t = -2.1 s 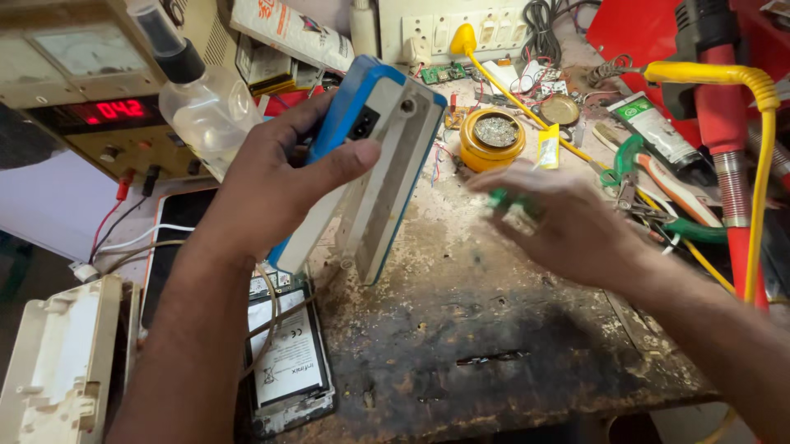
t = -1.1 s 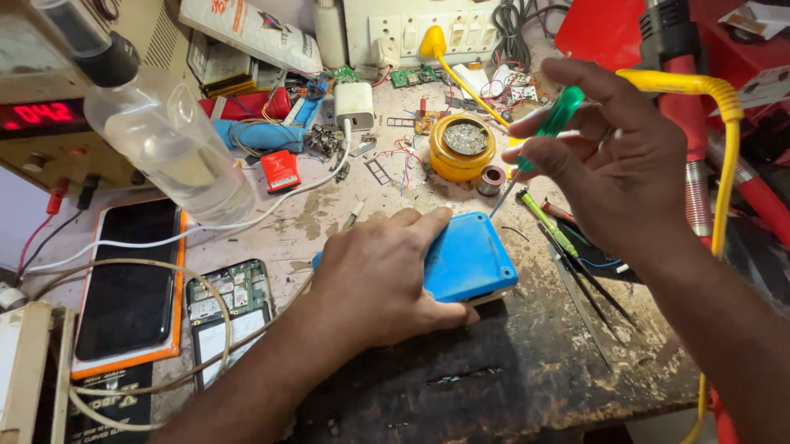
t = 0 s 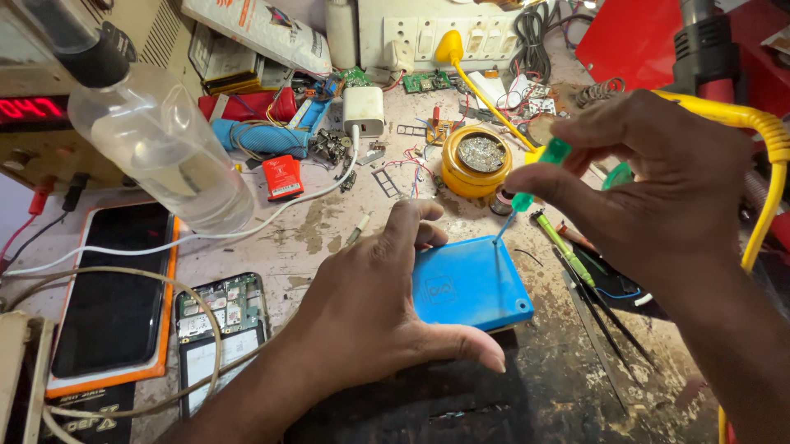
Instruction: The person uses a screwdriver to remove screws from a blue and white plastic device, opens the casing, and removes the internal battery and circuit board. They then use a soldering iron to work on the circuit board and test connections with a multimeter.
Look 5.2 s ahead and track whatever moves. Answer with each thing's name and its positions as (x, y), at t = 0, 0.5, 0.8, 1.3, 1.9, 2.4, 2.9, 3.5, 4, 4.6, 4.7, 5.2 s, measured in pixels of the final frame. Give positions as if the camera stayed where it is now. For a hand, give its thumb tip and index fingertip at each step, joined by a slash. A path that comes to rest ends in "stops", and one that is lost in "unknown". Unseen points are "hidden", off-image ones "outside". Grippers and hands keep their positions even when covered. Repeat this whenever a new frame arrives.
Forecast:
blue and white plastic device: (432, 292) (421, 311) (421, 311) (418, 295) (413, 294) (413, 294) (413, 294) (407, 286) (394, 273) stops
green-handled screwdriver: (530, 187) (523, 204) (535, 204) (533, 198) (545, 211) (534, 202) (529, 194) (549, 177) (534, 222) (526, 256) (523, 244) (531, 241)
left hand: (499, 367)/(430, 218) (397, 225)/(412, 183) (420, 218)/(437, 184) (508, 366)/(495, 222) (473, 250)/(474, 228) (495, 278)/(470, 245) (502, 280)/(482, 237) (475, 361)/(460, 253) (472, 343)/(453, 228) (477, 352)/(456, 227) (495, 342)/(478, 222) (479, 283)/(493, 276)
right hand: (521, 181)/(566, 140) (527, 166)/(528, 135) (546, 182)/(547, 135) (566, 181)/(557, 126) (568, 184)/(562, 146) (535, 192)/(542, 129) (529, 201)/(548, 124) (542, 186)/(578, 105) (535, 228)/(552, 152) (555, 246)/(542, 205) (554, 234)/(539, 182) (565, 234)/(553, 184)

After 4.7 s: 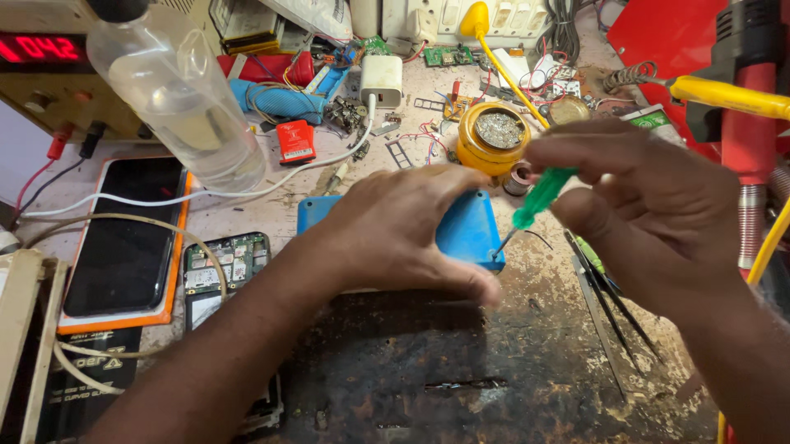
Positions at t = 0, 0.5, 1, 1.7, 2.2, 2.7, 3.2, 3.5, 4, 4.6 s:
blue and white plastic device: (400, 236) (400, 237) (401, 237) (401, 238) (424, 235) (425, 232) (445, 230) (448, 236) stops
green-handled screwdriver: (531, 208) (539, 205) (538, 216) (538, 220) (556, 214) (558, 192) (545, 128) (467, 131) (462, 136) (445, 154)
left hand: (495, 307)/(487, 192) (483, 250)/(498, 244) (476, 264)/(497, 249) (458, 304)/(483, 170) (439, 302)/(432, 196) (435, 314)/(414, 186) (461, 300)/(445, 184) (442, 315)/(427, 204) (441, 314)/(427, 196) (440, 314)/(425, 196)
right hand: (564, 199)/(554, 147) (575, 199)/(567, 149) (578, 193)/(575, 156) (559, 204)/(569, 151) (568, 180)/(572, 134) (567, 193)/(575, 131) (572, 103)/(597, 49) (482, 108)/(491, 54) (466, 105)/(484, 53) (464, 114)/(450, 87)

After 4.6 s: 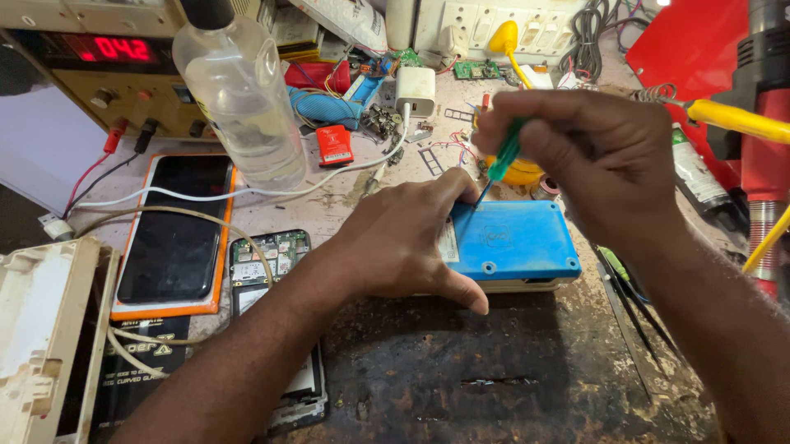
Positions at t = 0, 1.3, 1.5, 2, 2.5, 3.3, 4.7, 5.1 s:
green-handled screwdriver: (501, 164) (510, 156) (507, 152) (511, 154) (511, 153) (527, 200) (527, 223) (522, 220)
left hand: (481, 313)/(465, 203) (460, 216)/(476, 197) (463, 217)/(477, 196) (458, 208)/(474, 198) (465, 213)/(471, 193) (465, 297)/(459, 203) (466, 301)/(484, 255) (476, 298)/(485, 256)
right hand: (523, 129)/(509, 104) (512, 145)/(513, 84) (538, 138)/(525, 84) (537, 138)/(528, 88) (540, 142)/(540, 80) (546, 194)/(561, 126) (546, 202)/(539, 160) (564, 210)/(537, 172)

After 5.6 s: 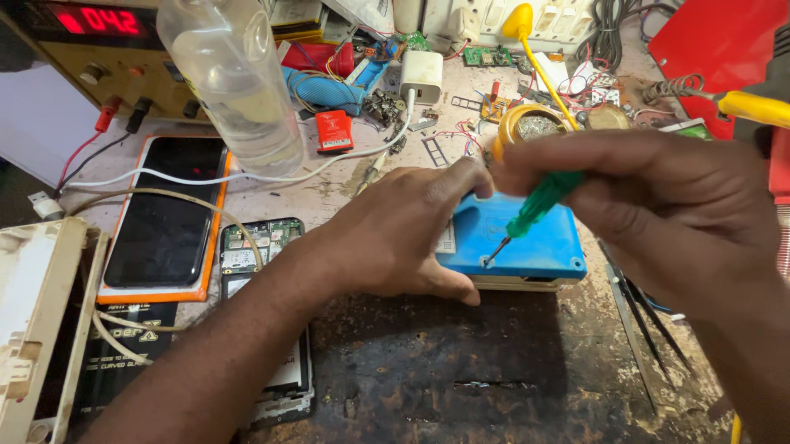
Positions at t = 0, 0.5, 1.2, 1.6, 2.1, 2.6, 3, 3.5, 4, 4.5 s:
blue and white plastic device: (485, 237) (485, 238) (483, 237) (543, 254) (543, 253) (544, 252) (544, 253) (537, 264) stops
green-handled screwdriver: (525, 218) (522, 215) (521, 212) (541, 139) (511, 138) (497, 154) (479, 154) (481, 156) (493, 159) (478, 152)
left hand: (470, 301)/(478, 190) (483, 298)/(485, 179) (397, 301)/(392, 202) (470, 323)/(463, 183) (465, 313)/(463, 202) (464, 310)/(457, 200) (465, 310)/(460, 201) (458, 320)/(460, 206) (454, 327)/(456, 201) (453, 326)/(453, 204)
right hand: (579, 209)/(549, 165) (561, 201)/(554, 147) (533, 205)/(535, 125) (551, 137)/(597, 66) (517, 128)/(546, 61) (494, 114)/(518, 79) (472, 126)/(494, 82) (509, 135)/(498, 76) (509, 120)/(509, 93) (501, 139)/(488, 72)

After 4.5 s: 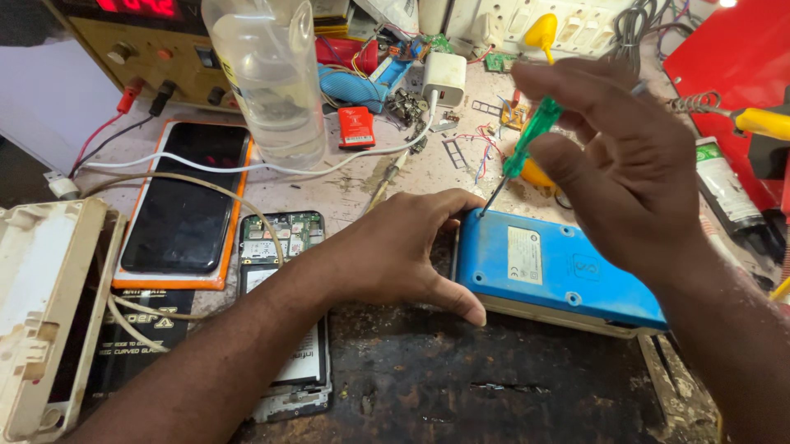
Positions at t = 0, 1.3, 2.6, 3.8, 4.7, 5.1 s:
blue and white plastic device: (562, 271) (558, 269) (547, 253) (559, 259) stops
green-handled screwdriver: (518, 157) (517, 150) (521, 153) outside hidden hidden
left hand: (476, 327)/(477, 206) (481, 315)/(478, 205) (469, 314)/(464, 206) (187, 429)/(271, 108) (528, 340)/(480, 210) (509, 319)/(469, 199)
right hand: (544, 144)/(535, 78) (524, 139)/(535, 62) (514, 168)/(574, 56) outside (744, 252)/(772, 222) (743, 241)/(768, 211)

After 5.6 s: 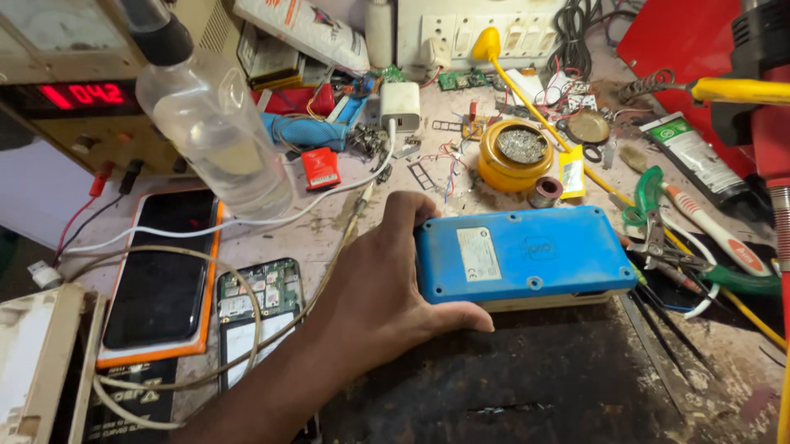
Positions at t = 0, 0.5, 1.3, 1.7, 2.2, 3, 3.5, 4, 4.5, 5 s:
green-handled screwdriver: hidden hidden (467, 198) (468, 216) (461, 231) (458, 234) (456, 234) (458, 240) (464, 235) (455, 239)
left hand: (491, 327)/(428, 210) (474, 323)/(426, 193) (449, 332)/(421, 192) (453, 325)/(420, 191) (453, 326)/(418, 195) (452, 322)/(424, 206) (454, 319)/(440, 240) (457, 320)/(436, 257) (453, 321)/(436, 258) (447, 322)/(429, 250)
right hand: (728, 203)/(740, 168) (679, 136)/(689, 84) (464, 204)/(473, 115) (465, 231)/(472, 149) (452, 253)/(456, 165) (460, 216)/(453, 167) (472, 229)/(456, 169) (480, 235)/(448, 188) (488, 219)/(469, 171) (473, 214)/(451, 177)

